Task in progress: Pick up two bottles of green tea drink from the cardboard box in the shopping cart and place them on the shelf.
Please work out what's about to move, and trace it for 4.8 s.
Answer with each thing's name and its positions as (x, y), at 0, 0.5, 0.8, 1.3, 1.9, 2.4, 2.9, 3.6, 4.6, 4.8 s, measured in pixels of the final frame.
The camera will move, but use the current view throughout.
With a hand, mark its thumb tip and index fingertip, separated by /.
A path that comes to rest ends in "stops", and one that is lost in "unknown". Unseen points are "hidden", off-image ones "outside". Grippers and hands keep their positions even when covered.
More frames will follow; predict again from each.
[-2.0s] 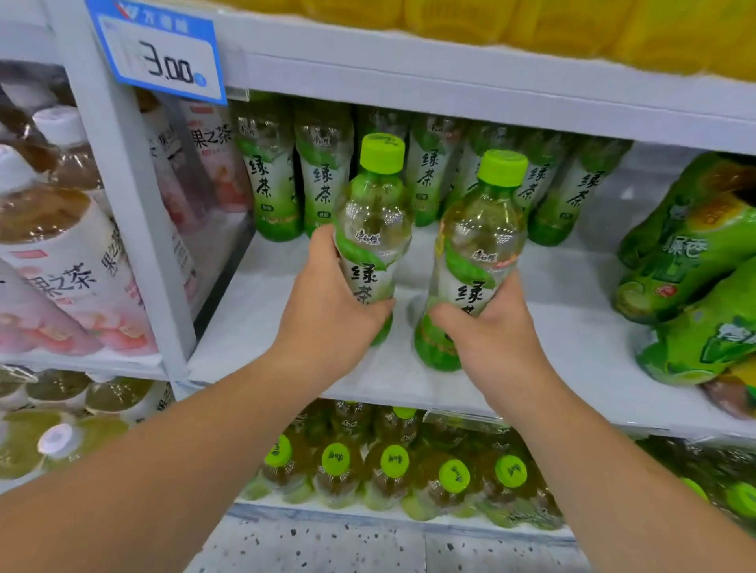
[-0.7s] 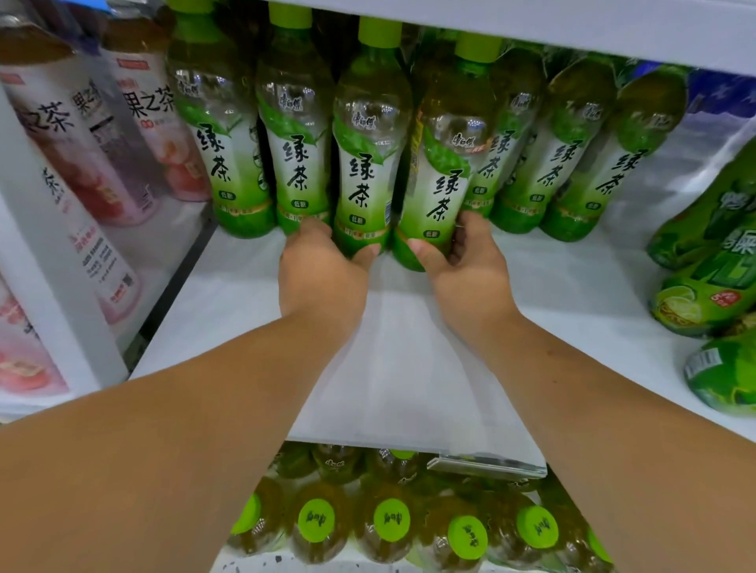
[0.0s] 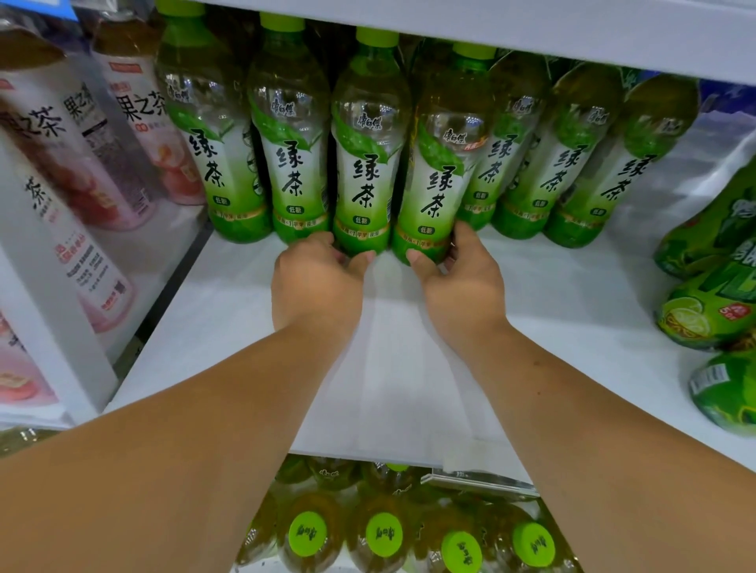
green tea bottle: (369, 148) (366, 147) (368, 171) stops
green tea bottle: (446, 160) (446, 152) (448, 183) stops
left hand: (372, 247)/(350, 264) (367, 247)/(351, 262) (370, 273)/(346, 253) (342, 396)/(348, 390) unknown
right hand: (409, 252)/(429, 219) (413, 252)/(430, 219) (408, 259)/(435, 244) (462, 447)/(468, 400) unknown

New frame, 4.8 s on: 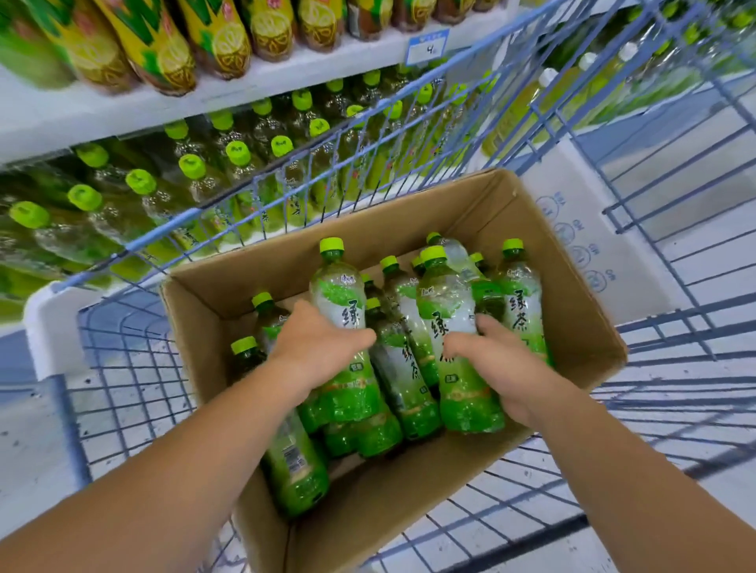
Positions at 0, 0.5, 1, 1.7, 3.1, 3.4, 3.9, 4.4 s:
green tea bottle: (343, 331) (212, 348) outside outside outside outside outside outside
green tea bottle: (456, 340) (313, 352) outside outside outside outside outside outside
left hand: (378, 335)/(330, 325) (245, 355)/(233, 327) outside outside outside outside outside outside
right hand: (434, 345)/(442, 317) (285, 363)/(301, 330) outside outside outside outside outside outside

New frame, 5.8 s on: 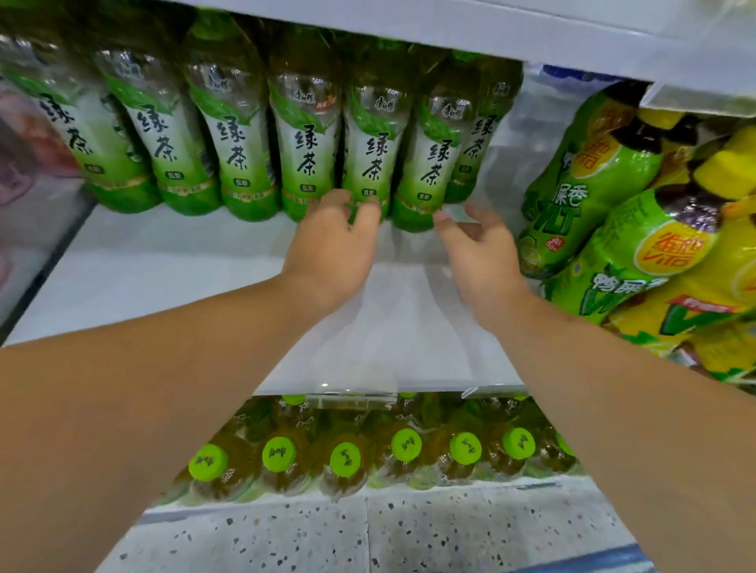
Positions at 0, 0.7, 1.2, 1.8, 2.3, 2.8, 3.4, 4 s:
left hand: (369, 198)/(364, 204) (398, 362)/(392, 344) unknown
right hand: (438, 215)/(460, 210) (560, 436)/(566, 407) unknown

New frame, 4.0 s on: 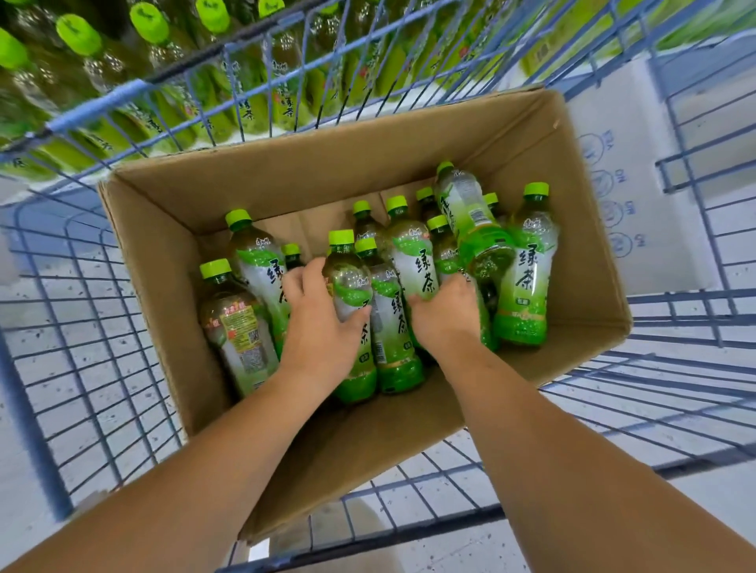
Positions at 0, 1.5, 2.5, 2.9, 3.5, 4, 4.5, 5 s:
green tea bottle: (350, 314) outside outside outside outside outside outside outside
green tea bottle: (415, 266) outside outside outside outside outside outside outside
left hand: (369, 307)/(330, 256) outside unknown
right hand: (412, 295)/(441, 284) outside outside outside outside outside outside outside

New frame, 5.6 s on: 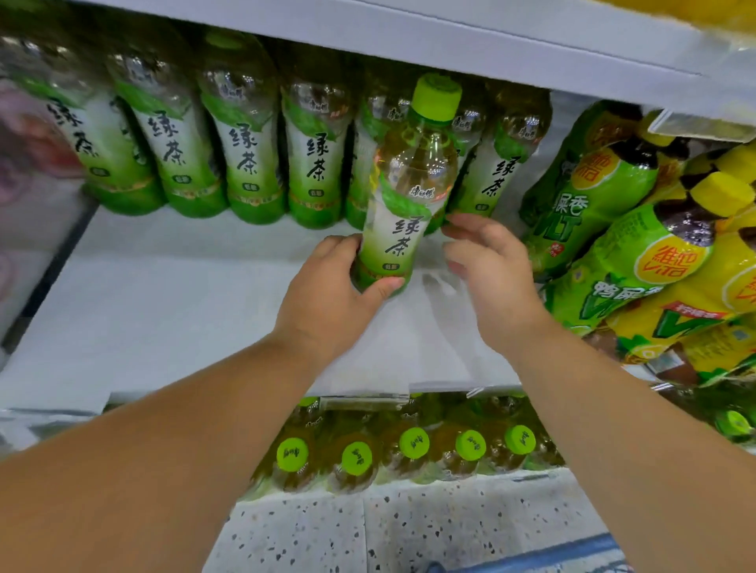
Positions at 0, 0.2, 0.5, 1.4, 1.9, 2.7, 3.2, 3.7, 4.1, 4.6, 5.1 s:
green tea bottle: (408, 189) (396, 197) (263, 199) (65, 141) (59, 146) (53, 170) stops
left hand: (399, 275)/(374, 243) (379, 286)/(358, 259) (269, 292)/(248, 268) (109, 247)/(84, 243) (95, 247)/(87, 233) outside unknown
right hand: (441, 249)/(437, 219) (377, 254)/(378, 230) (248, 261)/(248, 239) (35, 191)/(83, 195) (93, 189)/(114, 200) outside/(179, 504) unknown

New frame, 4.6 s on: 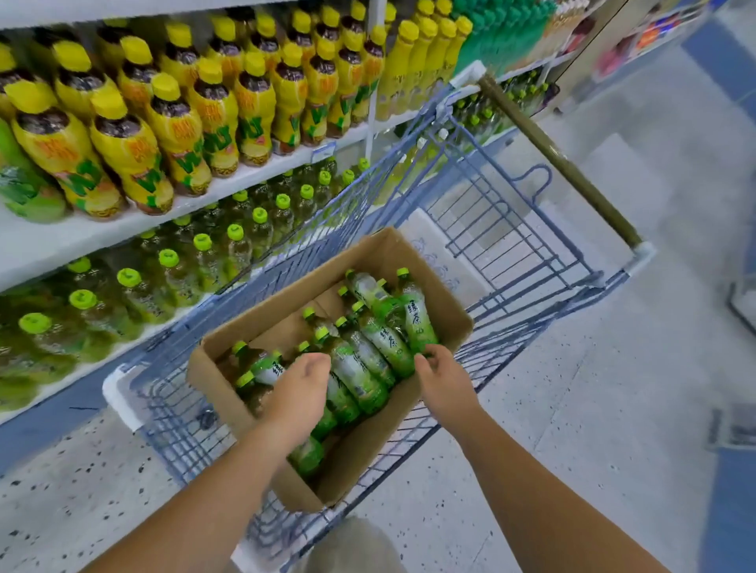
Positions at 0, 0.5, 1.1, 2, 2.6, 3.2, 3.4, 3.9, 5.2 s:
green tea bottle: (372, 295) (372, 295) (377, 298) (374, 314) (353, 322) (298, 333) (252, 337) outside outside
green tea bottle: (415, 312) (415, 312) (416, 313) (412, 315) (404, 323) (352, 339) (320, 342) (97, 347) outside
left hand: (326, 348)/(334, 353) (367, 304)/(366, 322) (391, 292)/(380, 299) (398, 323)/(372, 323) (371, 326)/(353, 327) (318, 353)/(309, 343) (275, 358)/(268, 348) outside outside
right hand: (418, 350)/(426, 342) (420, 319)/(428, 312) (409, 329)/(419, 319) (409, 331)/(413, 320) (393, 331)/(405, 321) (339, 349)/(342, 345) (301, 356)/(308, 350) (59, 376)/(83, 360) outside

